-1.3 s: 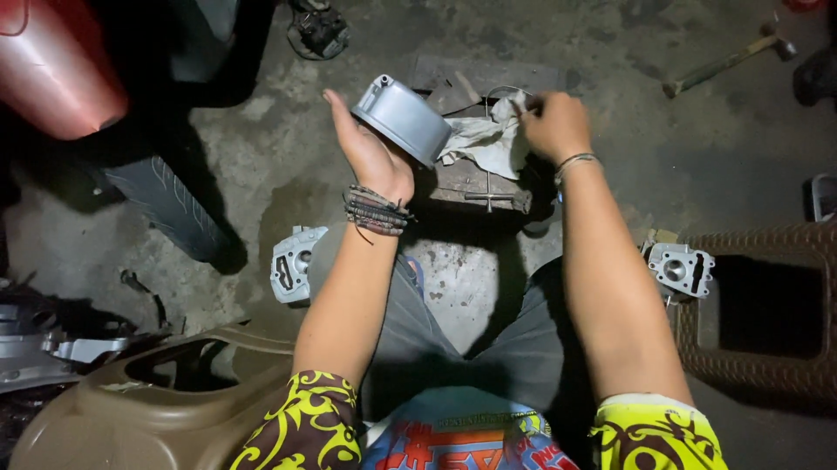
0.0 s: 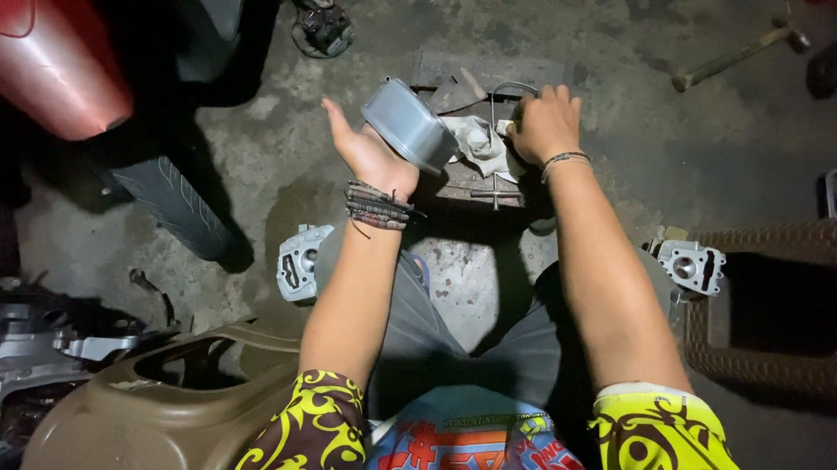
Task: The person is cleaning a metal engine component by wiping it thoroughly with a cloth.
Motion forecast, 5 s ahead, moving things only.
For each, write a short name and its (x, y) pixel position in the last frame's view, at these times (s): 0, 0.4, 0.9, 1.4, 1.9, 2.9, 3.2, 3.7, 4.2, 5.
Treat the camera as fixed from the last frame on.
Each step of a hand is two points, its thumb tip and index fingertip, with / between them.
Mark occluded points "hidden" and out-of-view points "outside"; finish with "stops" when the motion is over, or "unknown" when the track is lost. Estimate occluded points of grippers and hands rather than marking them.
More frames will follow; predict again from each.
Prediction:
silver metal engine cover: (409, 125) (418, 123) (454, 129) (490, 130) (476, 132) (471, 117) (473, 116) (476, 112) hidden hidden
small yellow and white tube: (507, 129) (523, 95) (496, 112) (528, 110) (510, 117) (508, 108) (514, 106) (505, 109) (505, 112) (500, 115)
left hand: (324, 102)/(391, 89) (338, 83)/(391, 81) (419, 79)/(448, 85) (480, 86)/(489, 92) (458, 95)/(472, 103) (463, 87)/(467, 100) (467, 91)/(468, 102) (494, 108)/(498, 85) (489, 111)/(493, 93) (489, 110)/(488, 99)
right hand: (507, 130)/(525, 115) (523, 99)/(545, 96) (505, 109)/(506, 107) (537, 106)/(540, 108) (521, 112)/(526, 110) (519, 102)/(522, 96) (525, 98)/(527, 92) (507, 111)/(511, 104) (500, 116)/(503, 99) (499, 120)/(499, 105)

